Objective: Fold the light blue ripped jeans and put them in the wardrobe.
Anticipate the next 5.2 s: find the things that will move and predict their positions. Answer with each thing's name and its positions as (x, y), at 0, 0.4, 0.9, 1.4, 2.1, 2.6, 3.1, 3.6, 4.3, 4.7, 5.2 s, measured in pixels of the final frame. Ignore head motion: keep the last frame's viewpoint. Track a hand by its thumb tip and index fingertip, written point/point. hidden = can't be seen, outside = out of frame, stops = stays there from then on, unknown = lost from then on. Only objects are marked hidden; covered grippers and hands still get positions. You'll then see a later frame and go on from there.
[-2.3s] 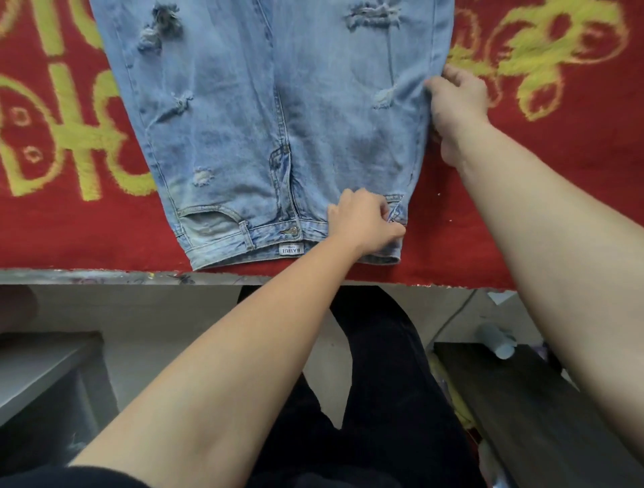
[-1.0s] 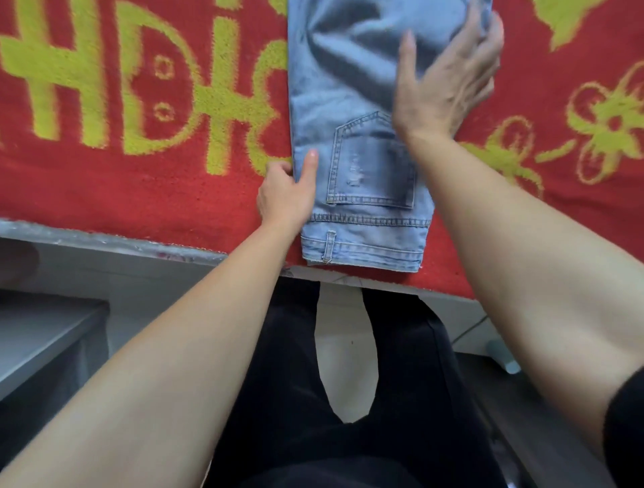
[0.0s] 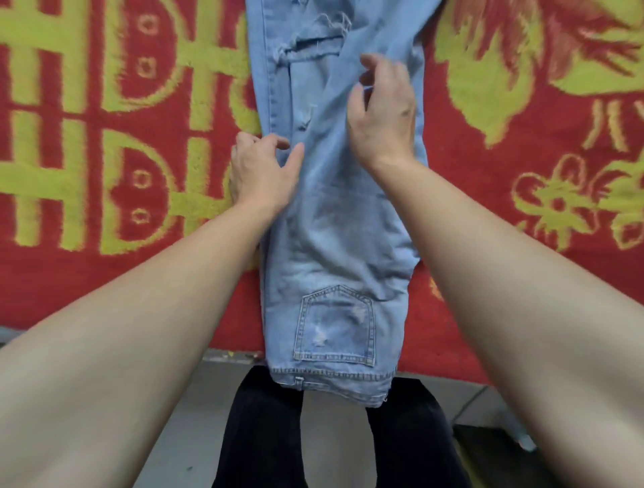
light blue ripped jeans: (337, 196) (342, 181) (323, 154) (327, 101) (316, 62) (321, 101) (328, 129) (322, 172) (331, 198) (356, 327) (355, 302)
left hand: (300, 144)/(287, 147) (303, 126)/(299, 136) (251, 131)/(246, 141) (280, 15)/outside (270, 11)/outside (267, 10)/outside (287, 114)/(271, 72) (282, 117)/(261, 80) (295, 346)/(274, 364) (307, 457)/(280, 439) (291, 393)/(285, 383)
right hand: (364, 88)/(367, 63) (388, 8)/(382, 13) (258, 4)/(265, 4) outside outside outside (395, 42)/(399, 49) (336, 116)/(355, 72) (360, 351)/(389, 348) (402, 425)/(415, 406) (436, 389)/(440, 383)

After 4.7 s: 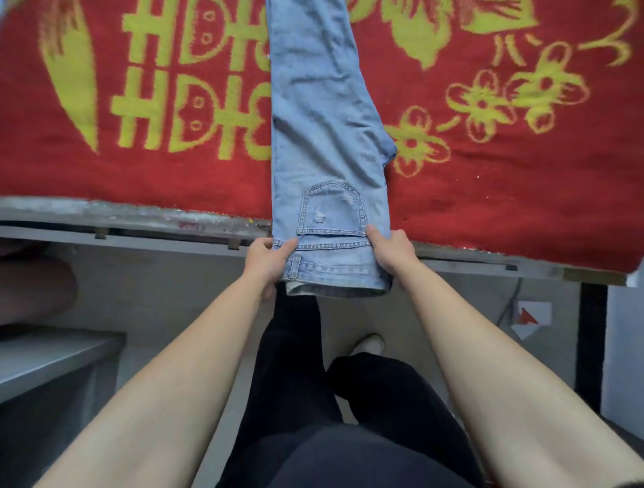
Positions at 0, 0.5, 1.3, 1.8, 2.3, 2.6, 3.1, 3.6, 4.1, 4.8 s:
light blue ripped jeans: (327, 141) (320, 101) (323, 112) (317, 101) (320, 138) (320, 131) (318, 131) (311, 116) (319, 139) (308, 140)
left hand: (299, 237)/(282, 243) (287, 185)/(284, 181) (314, 176)/(303, 150) (283, 199)/(299, 181) (281, 189)/(288, 195) (277, 141)/(273, 142) (276, 136)/(267, 138) (285, 97)/(282, 84) (286, 208)/(301, 177) (269, 154)/(278, 160)
right hand: (365, 223)/(382, 237) (379, 171)/(380, 165) (365, 208)/(348, 163) (358, 186)/(354, 178) (375, 170)/(369, 170) (356, 106)/(370, 97) (344, 109)/(352, 103) (328, 90)/(337, 64) (365, 196)/(347, 166) (333, 120)/(331, 115)

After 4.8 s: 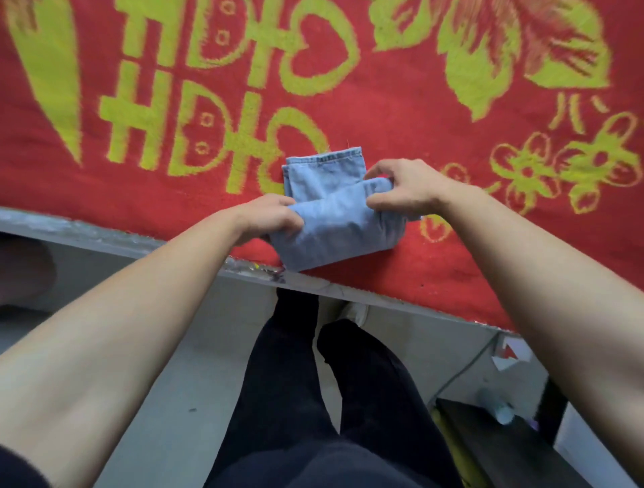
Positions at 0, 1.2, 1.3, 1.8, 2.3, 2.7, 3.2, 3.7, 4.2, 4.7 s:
light blue ripped jeans: (337, 216) (300, 210) (274, 206) hidden hidden hidden hidden hidden hidden hidden
left hand: (291, 231)/(299, 229) (259, 233)/(258, 208) (225, 246)/(221, 206) unknown
right hand: (371, 203)/(368, 187) (335, 208)/(328, 186) (323, 206)/(312, 178) unknown

